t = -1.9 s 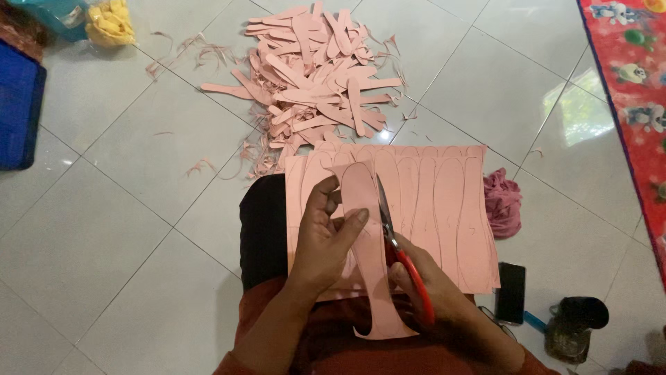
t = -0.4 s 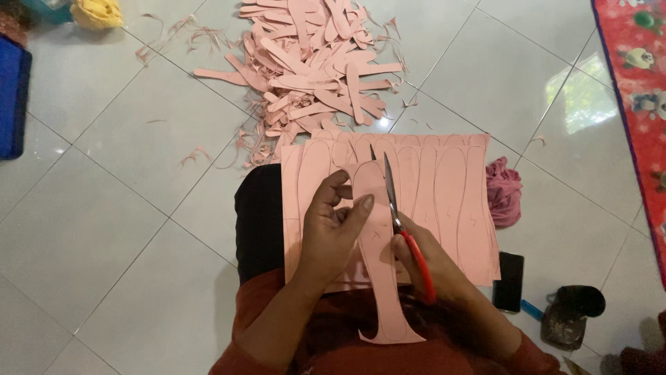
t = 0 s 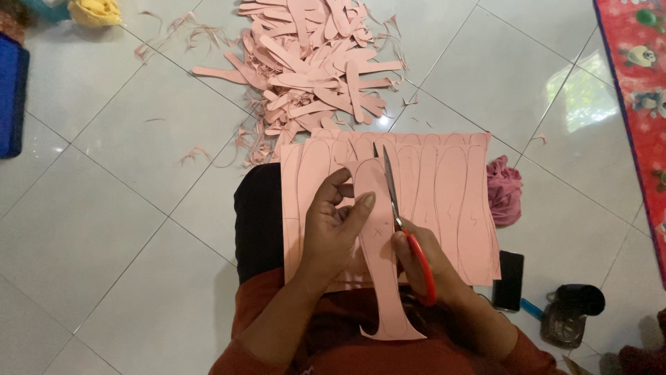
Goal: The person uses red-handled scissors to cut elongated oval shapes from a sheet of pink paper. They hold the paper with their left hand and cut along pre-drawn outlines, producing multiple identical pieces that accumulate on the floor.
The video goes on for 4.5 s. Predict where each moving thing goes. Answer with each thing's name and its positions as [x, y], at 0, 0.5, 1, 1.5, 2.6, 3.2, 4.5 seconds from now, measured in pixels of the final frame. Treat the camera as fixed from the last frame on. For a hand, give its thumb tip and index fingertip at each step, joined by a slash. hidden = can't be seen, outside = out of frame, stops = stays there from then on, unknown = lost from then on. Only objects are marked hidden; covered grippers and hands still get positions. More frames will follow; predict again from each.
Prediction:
red-handled scissors: [399, 222] [405, 205] [405, 189] [408, 194] [417, 205] [406, 203] [395, 214]
elongated pink paper cutout: [380, 251] [378, 245] [363, 230] [357, 236] [339, 240] [315, 206] [297, 152]
left hand: [369, 199]/[354, 171] [378, 190]/[366, 161] [373, 173]/[365, 144] [376, 182]/[373, 153] [351, 182]/[369, 168] [373, 191]/[387, 183] [359, 166]/[357, 166]
right hand: [395, 229]/[387, 248] [404, 216]/[392, 226] [406, 198]/[394, 213] [398, 210]/[388, 195] [415, 216]/[410, 233] [405, 216]/[377, 204] [387, 228]/[394, 240]

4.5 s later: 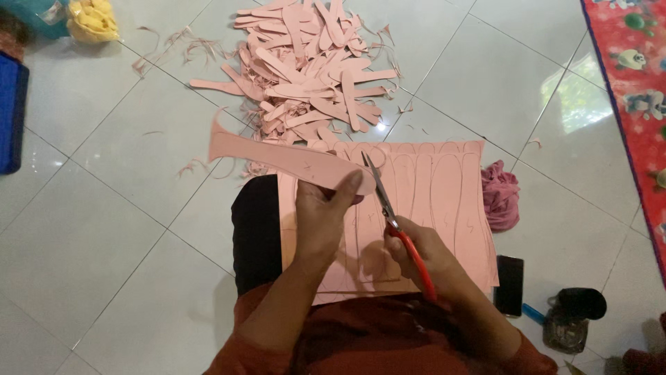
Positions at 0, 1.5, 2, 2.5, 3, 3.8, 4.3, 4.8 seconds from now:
red-handled scissors: [392, 222] [396, 227] [398, 228] [397, 228] [397, 230] [394, 232] [402, 237] [395, 233]
elongated pink paper cutout: [293, 162] [313, 131] [316, 132] [343, 146] [334, 142] [341, 156] [355, 170] [344, 172]
left hand: [355, 175]/[354, 175] [365, 189]/[353, 175] [366, 189]/[357, 173] [362, 192]/[363, 182] [362, 186]/[363, 178] [360, 185]/[354, 163] [374, 199]/[364, 163] [356, 183]/[346, 156]
right hand: [384, 236]/[392, 248] [391, 243]/[386, 244] [393, 243]/[398, 253] [390, 247]/[381, 241] [390, 245]/[392, 253] [386, 251]/[392, 251] [398, 252]/[390, 243] [392, 253]/[392, 251]

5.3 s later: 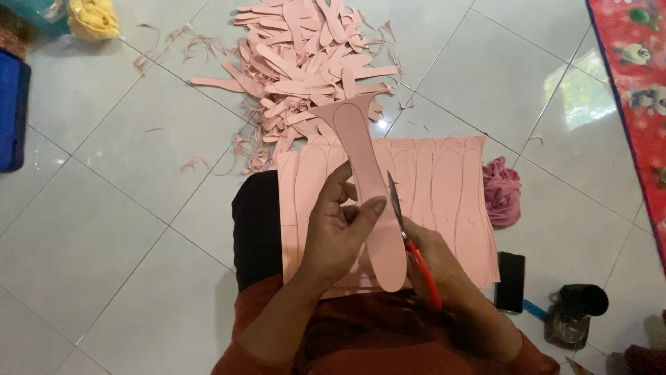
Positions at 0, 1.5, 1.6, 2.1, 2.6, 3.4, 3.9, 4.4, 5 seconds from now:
red-handled scissors: [404, 235] [407, 240] [407, 240] [407, 236] [410, 242] [406, 231] [410, 223] [403, 221] [401, 223]
elongated pink paper cutout: [370, 194] [379, 217] [380, 217] [392, 248] [393, 247] [398, 264] [389, 269] [368, 269] [349, 268]
left hand: [380, 203]/[360, 159] [380, 203]/[362, 166] [375, 194]/[365, 166] [376, 202]/[360, 174] [374, 200]/[359, 173] [383, 195]/[370, 197] [388, 199]/[376, 197] [379, 200]/[367, 200] [371, 207]/[368, 202]
right hand: [392, 245]/[381, 227] [382, 251]/[382, 237] [383, 248]/[379, 238] [389, 235]/[377, 220] [385, 246]/[380, 222] [388, 230]/[374, 216] [397, 227]/[386, 209] [389, 231]/[386, 226] [389, 236]/[385, 232]

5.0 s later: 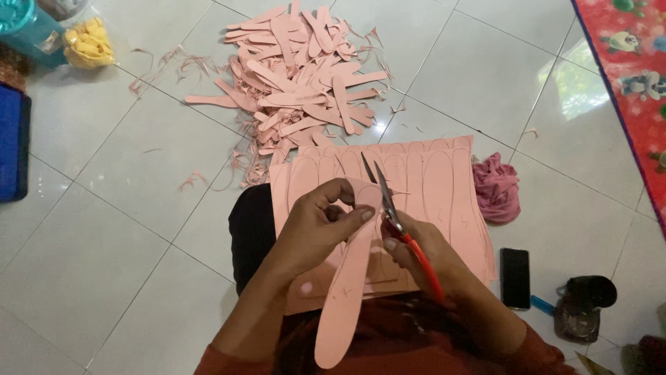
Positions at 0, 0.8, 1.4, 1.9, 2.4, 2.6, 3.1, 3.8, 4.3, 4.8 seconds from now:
elongated pink paper cutout: [349, 275] [328, 268] [313, 254] [299, 239] [279, 214] [278, 192] [283, 190] [280, 179] [283, 162] [299, 123]
left hand: [366, 213]/[364, 208] [379, 221]/[384, 205] [365, 217]/[374, 210] [359, 210]/[361, 195] [346, 194]/[353, 178] [359, 196]/[348, 171] [372, 200]/[363, 181] [367, 202]/[353, 175] [360, 204]/[350, 175] [361, 189]/[337, 158]
right hand: [387, 240]/[383, 236] [383, 224]/[375, 237] [383, 243]/[371, 229] [397, 244]/[380, 247] [393, 244]/[388, 256] [387, 247]/[381, 251] [402, 245]/[370, 233] [400, 250]/[382, 248] [397, 252]/[399, 258] [384, 248]/[373, 243]

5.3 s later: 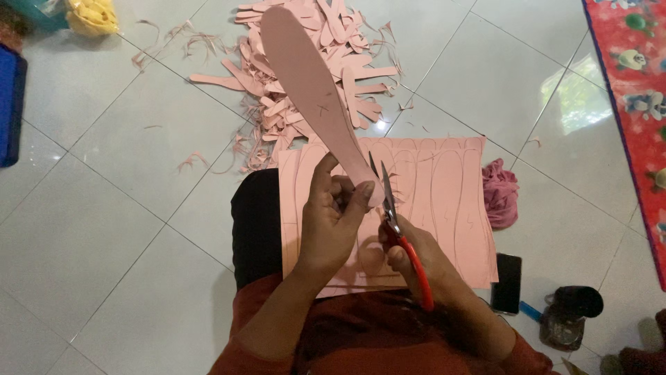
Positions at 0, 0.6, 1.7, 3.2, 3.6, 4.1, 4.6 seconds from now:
red-handled scissors: [393, 223] [391, 226] [391, 233] [396, 238] [399, 238] [394, 239] [403, 243]
elongated pink paper cutout: [322, 108] [328, 108] [337, 126] [352, 152] [354, 154] [348, 161] [366, 182]
left hand: [369, 190]/[346, 152] [362, 188]/[345, 151] [363, 192]/[346, 158] [366, 197]/[350, 161] [369, 199]/[353, 163] [351, 184]/[340, 155] [367, 199]/[359, 170]
right hand: [391, 242]/[381, 241] [386, 243]/[393, 252] [381, 254]/[389, 256] [383, 250]/[387, 239] [397, 253]/[388, 239] [389, 252]/[393, 244] [384, 246]/[373, 221]

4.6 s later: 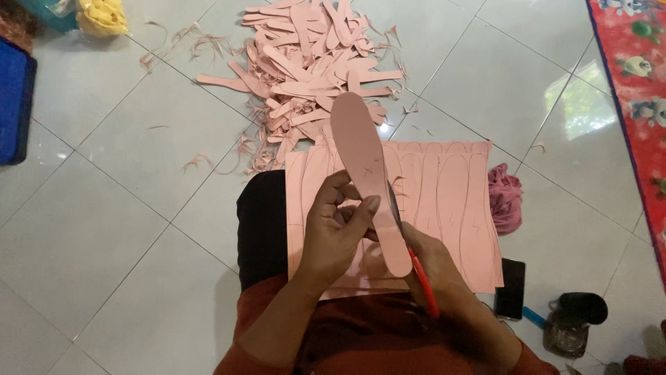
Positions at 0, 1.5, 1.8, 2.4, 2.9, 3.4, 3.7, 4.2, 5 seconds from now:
red-handled scissors: [407, 246] [414, 242] [403, 231] [405, 231] [409, 234] [412, 234] [410, 232] [421, 210] [422, 206]
elongated pink paper cutout: [371, 184] [388, 197] [380, 212] [387, 220] [391, 224] [394, 226] [393, 224] [376, 95] [336, 118]
left hand: [372, 201]/[364, 173] [392, 210]/[383, 185] [375, 200]/[368, 183] [382, 204]/[376, 188] [386, 210]/[381, 189] [391, 209]/[382, 185] [387, 208]/[378, 186] [365, 102]/[330, 76] [357, 189]/[333, 144]
right hand: [389, 249]/[378, 224] [395, 243]/[388, 227] [386, 251]/[382, 230] [394, 247]/[389, 231] [387, 259]/[389, 222] [376, 275]/[388, 231] [391, 248]/[390, 225] [415, 226]/[407, 237] [412, 215]/[403, 227]

